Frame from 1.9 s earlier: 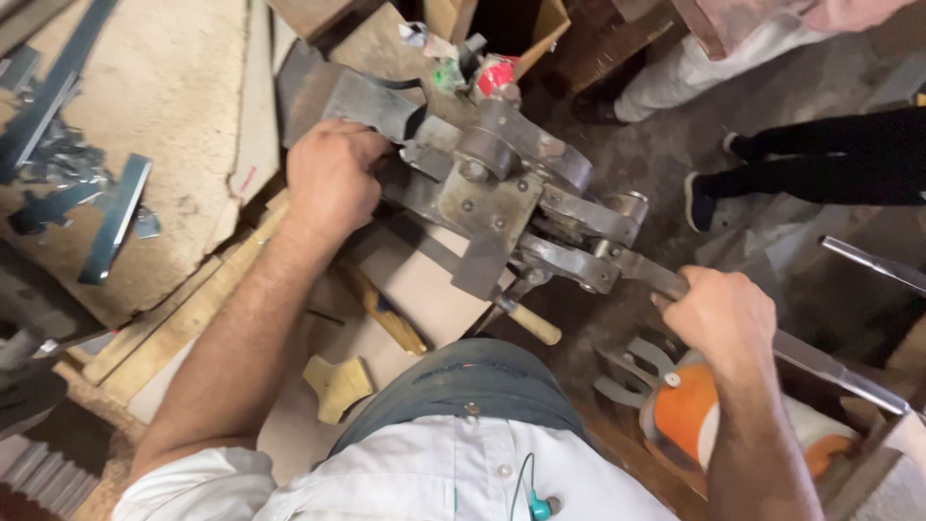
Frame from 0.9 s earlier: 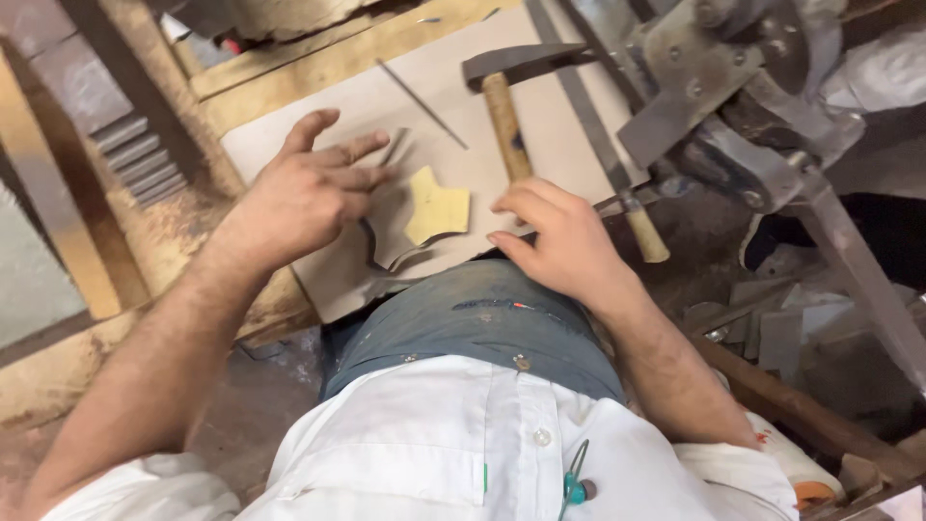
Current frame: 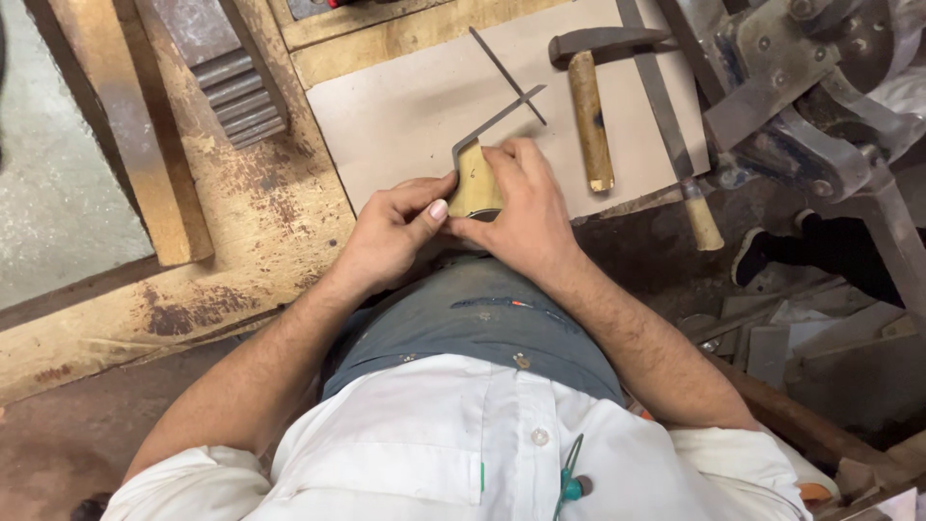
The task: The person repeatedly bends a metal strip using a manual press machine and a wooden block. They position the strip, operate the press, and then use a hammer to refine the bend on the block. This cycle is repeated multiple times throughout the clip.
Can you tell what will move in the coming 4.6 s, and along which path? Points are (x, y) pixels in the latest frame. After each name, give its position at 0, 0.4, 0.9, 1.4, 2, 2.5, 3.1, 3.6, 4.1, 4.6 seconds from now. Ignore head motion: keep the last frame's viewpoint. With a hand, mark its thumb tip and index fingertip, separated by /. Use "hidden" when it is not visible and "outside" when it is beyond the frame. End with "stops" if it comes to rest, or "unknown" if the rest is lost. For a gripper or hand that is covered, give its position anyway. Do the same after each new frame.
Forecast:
bent blue steel strip: (459, 149) (464, 145) (469, 145) (461, 145) (481, 152) (492, 148) (480, 123) (490, 119) stops
yellow shaped wooden block: (475, 185) (486, 180) (485, 181) (485, 181) (502, 201) (529, 202) hidden hidden hidden hidden
wooden-handled hammer: (586, 104) (586, 104) (586, 104) (586, 104) (586, 104) (586, 104) (578, 97) (600, 208) (527, 247) (522, 207)
left hand: (444, 205)/(456, 181) (466, 194)/(470, 162) (481, 189)/(479, 183) (481, 197)/(468, 194) (474, 167)/(467, 169) (485, 188)/(506, 150) (484, 187)/(473, 142) (494, 185)/(475, 145) (489, 180)/(473, 148) (473, 175)/(467, 142)
right hand: (448, 227)/(482, 151) (461, 223)/(494, 152) (475, 219)/(497, 145) (471, 221)/(492, 144) (488, 228)/(507, 155) (492, 238)/(544, 142) (570, 156)/(603, 109) (568, 229)/(581, 198) (559, 235)/(561, 220) (567, 235)/(569, 214)

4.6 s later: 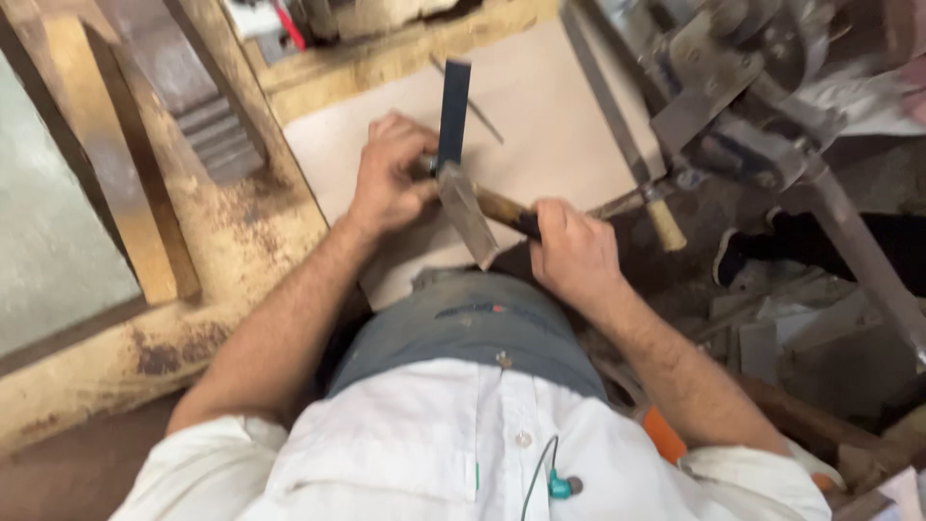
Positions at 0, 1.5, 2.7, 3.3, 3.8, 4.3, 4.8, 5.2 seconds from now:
bent blue steel strip: (451, 127) (493, 132) (488, 217) hidden hidden (493, 249) (494, 233) (494, 221)
yellow shaped wooden block: hidden (536, 174) (541, 208) (522, 216) (513, 216) (492, 210) (497, 187) (503, 184)
wooden-handled hammer: (495, 210) (558, 138) stops
left hand: (446, 183)/(437, 152) (488, 186)/(501, 150) (469, 214)/(470, 200) (456, 253)/(484, 239) (453, 255)/(479, 243) (432, 246)/(462, 233) (425, 239)/(460, 220) (423, 237)/(462, 216)
right hand: (541, 234)/(541, 213) (506, 198)/(523, 147) (536, 232)/(517, 213) (532, 242)/(508, 229) (526, 243)/(500, 231) (506, 229)/(481, 219) (510, 220)/(497, 202) (519, 210)/(505, 205)

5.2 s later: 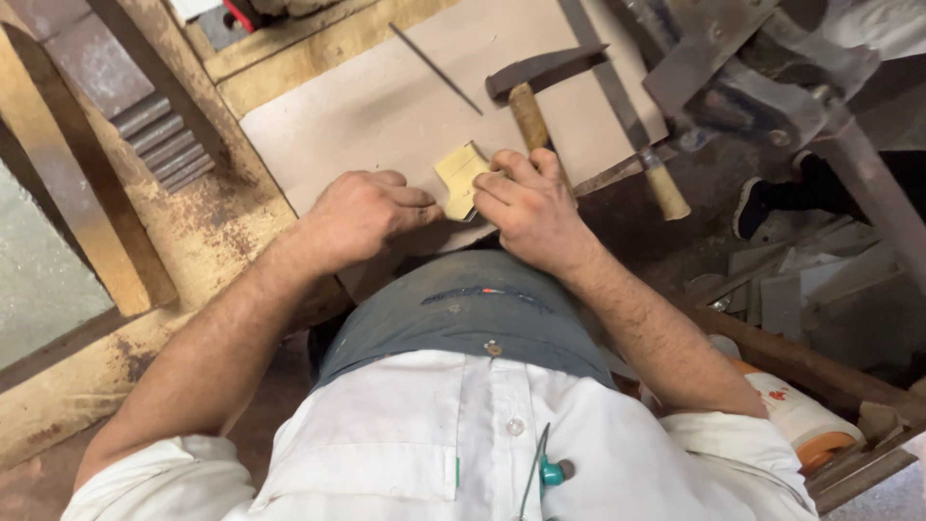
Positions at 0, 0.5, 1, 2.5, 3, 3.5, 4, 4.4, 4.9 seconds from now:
bent blue steel strip: (472, 213) (548, 21) outside outside (391, 213) (345, 217) (389, 179) (423, 169) (425, 178)
yellow shaped wooden block: (462, 178) (452, 193) (452, 193) (452, 193) (452, 193) (441, 192) (435, 176) (443, 167) (451, 167)
steel press lever handle: (888, 220) (888, 220) (900, 327) (858, 315) (881, 227) stops
left hand: (398, 234)/(437, 210) (478, 59)/(532, 22) outside outside (343, 205)/(380, 199) (324, 209)/(309, 187) (383, 198)/(374, 191) (400, 183)/(408, 173) (413, 189)/(418, 191)
right hand: (494, 201)/(479, 196) (719, 165)/(767, 143) (795, 251)/(832, 257) (759, 257)/(803, 262) (573, 190)/(593, 164) (472, 212)/(478, 170) (461, 203)/(479, 171) (463, 198)/(486, 162) (469, 196)/(501, 161)

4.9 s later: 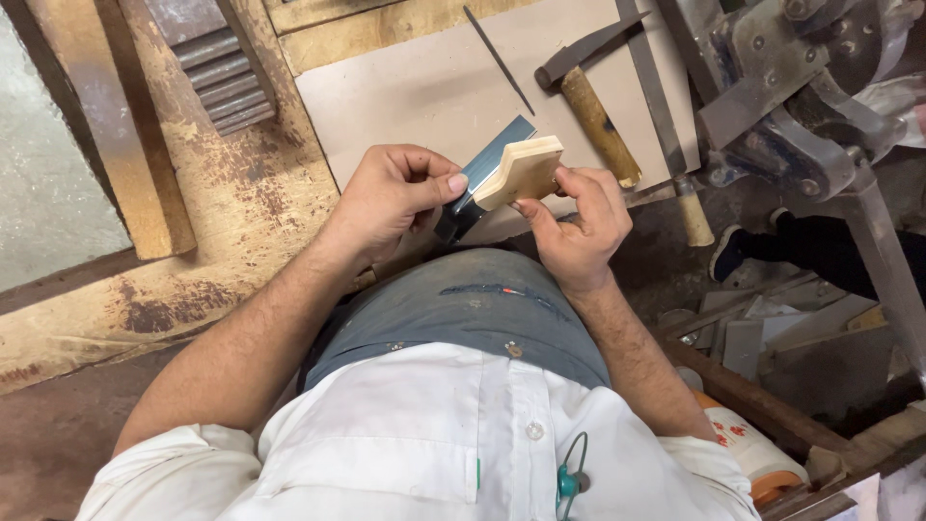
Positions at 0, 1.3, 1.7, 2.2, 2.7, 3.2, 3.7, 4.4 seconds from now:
bent blue steel strip: (475, 174) (484, 170) (493, 171) (496, 170) (479, 155) (504, 191) (527, 184) (621, 65)
yellow shaped wooden block: (521, 171) (524, 177) (528, 182) (532, 185) (522, 179) (555, 188) stops
left hand: (462, 183)/(463, 185) (464, 186)/(468, 181) (475, 188)/(490, 172) (490, 192)/(491, 186) (470, 171)/(469, 165) (492, 204)/(491, 195) (495, 221)/(519, 195) (590, 81)/(612, 68)
right hand: (514, 200)/(556, 172) (516, 200)/(559, 186) (518, 200)/(560, 192) (522, 199)/(562, 193) (517, 201)/(548, 173) (560, 159)/(553, 147) (585, 169)/(582, 156) (829, 250)/(877, 241)

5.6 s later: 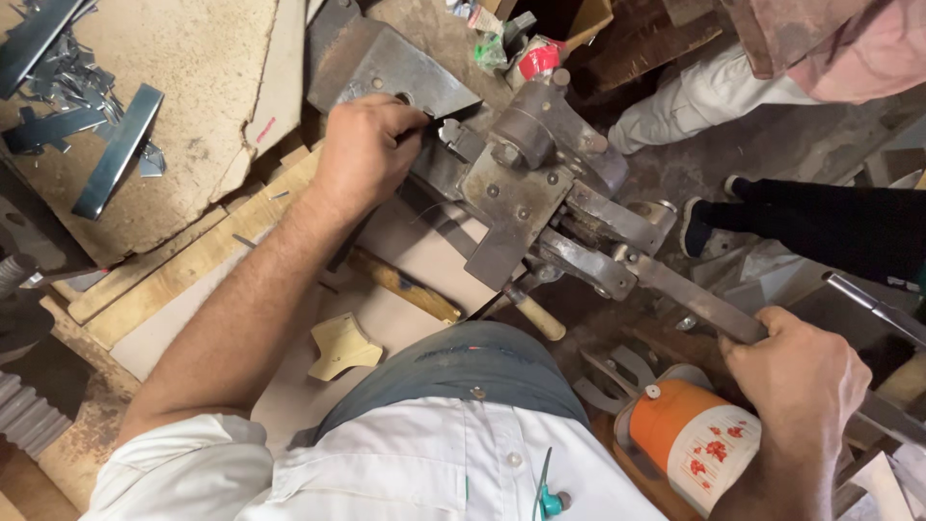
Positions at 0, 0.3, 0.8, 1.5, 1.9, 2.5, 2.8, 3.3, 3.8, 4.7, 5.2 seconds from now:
bent blue steel strip: (430, 122) (432, 117) (433, 134) (440, 122) (439, 123) (440, 123) (438, 129) (446, 120) (399, 202) (303, 345) (308, 342)
yellow shaped wooden block: (344, 347) (344, 347) (344, 347) (344, 347) (344, 347) (344, 347) (344, 347) (344, 347) (344, 347) (275, 348) (283, 346)
steel press lever handle: (781, 355) (772, 360) (770, 374) (770, 367) (772, 366) (771, 370) (765, 368) (769, 356) (788, 336) (650, 265) (650, 265)
left hand: (416, 134)/(421, 120) (419, 133)/(426, 123) (416, 139)/(424, 126) (422, 133)/(433, 117) (418, 136)/(434, 120) (415, 137)/(430, 123) (414, 137)/(431, 125) (422, 134)/(435, 123) (381, 206)/(393, 185) (302, 369)/(307, 328) (307, 357)/(313, 325)
right hand: (722, 343)/(756, 327) (699, 335)/(731, 319) (707, 350)/(736, 337) (716, 345)/(729, 329) (710, 343)/(721, 332) (707, 348)/(717, 338) (704, 346)/(714, 339) (710, 339)/(722, 325) (697, 310)/(731, 288) (350, 339)/(358, 309) (351, 337)/(365, 310)

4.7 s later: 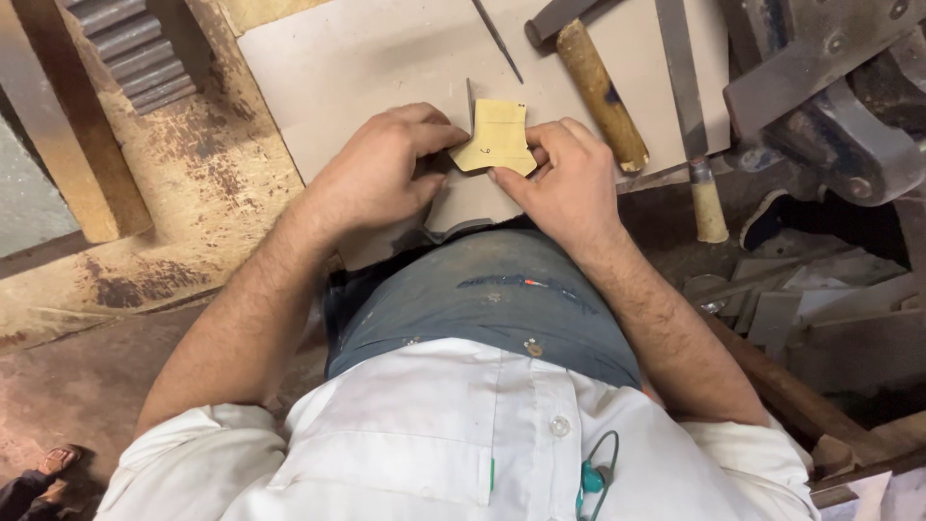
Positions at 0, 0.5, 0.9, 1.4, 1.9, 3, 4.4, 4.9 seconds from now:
bent blue steel strip: (451, 156) (450, 156) (450, 156) (450, 156) (450, 138) outside outside outside
yellow shaped wooden block: (495, 137) (498, 140) (499, 139) (501, 139) (540, 163) stops
steel press lever handle: (913, 224) (913, 224) (913, 224) (913, 224) (913, 224) outside (879, 387) (879, 380)
left hand: (440, 183)/(465, 138) (443, 172)/(463, 139) (437, 170)/(462, 138) (437, 168)/(467, 139) (445, 142)/(467, 123) outside outside outside
right hand: (496, 173)/(522, 141) (496, 171)/(526, 146) (497, 171)/(528, 146) (498, 172)/(530, 148) (531, 182)/(574, 137) (923, 368)/outside (841, 357)/(870, 338) (830, 344)/(865, 338)

